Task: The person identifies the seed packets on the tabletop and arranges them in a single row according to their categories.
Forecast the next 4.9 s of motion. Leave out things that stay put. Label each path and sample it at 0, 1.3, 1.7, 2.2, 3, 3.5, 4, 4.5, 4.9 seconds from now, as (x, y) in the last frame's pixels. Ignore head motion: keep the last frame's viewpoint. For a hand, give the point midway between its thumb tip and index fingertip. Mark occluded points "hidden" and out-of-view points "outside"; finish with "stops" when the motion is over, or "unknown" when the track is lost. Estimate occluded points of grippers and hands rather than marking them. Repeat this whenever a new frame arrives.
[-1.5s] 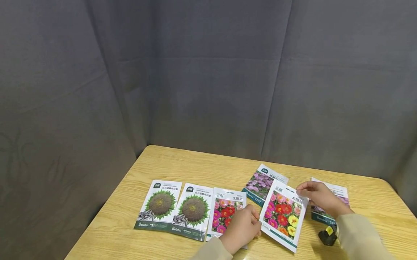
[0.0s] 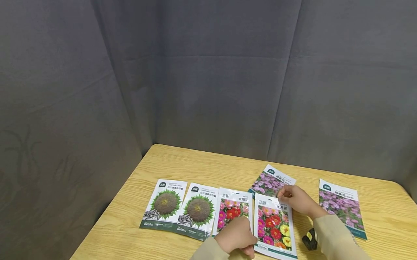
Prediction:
left hand: (251, 237) (248, 240) (248, 240) (254, 225) (246, 180) (250, 183) (250, 182) (250, 183) (248, 184)
right hand: (275, 194) (275, 197) (275, 197) (279, 192) (296, 176) (293, 176) (290, 178) stops

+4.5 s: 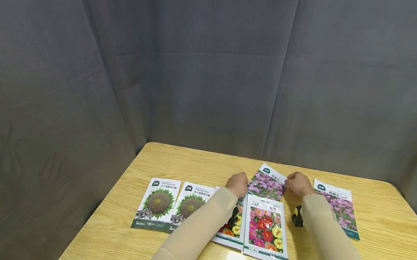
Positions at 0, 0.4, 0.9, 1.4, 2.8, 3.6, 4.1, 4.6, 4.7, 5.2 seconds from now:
purple cosmos flower seed packet: (267, 186) (267, 186) (268, 186) (269, 181) (284, 197) (298, 220) (304, 235) (302, 240) (299, 241) (291, 237)
left hand: (245, 182) (242, 184) (241, 186) (244, 183) (258, 199) (273, 220) (280, 232) (279, 235) (277, 235) (270, 225)
right hand: (284, 178) (283, 179) (285, 176) (284, 169) (297, 188) (316, 208) (317, 222) unknown

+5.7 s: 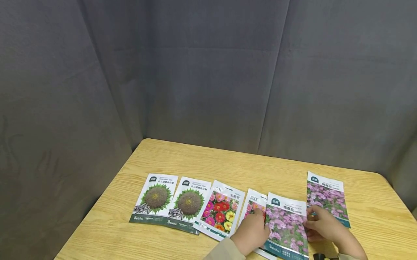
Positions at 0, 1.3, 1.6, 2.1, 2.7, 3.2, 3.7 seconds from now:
purple cosmos flower seed packet: (286, 227) (295, 230) stops
left hand: (262, 214) (269, 222) (267, 227) (272, 227) (285, 245) stops
right hand: (299, 214) (310, 219) (310, 220) (309, 215) stops

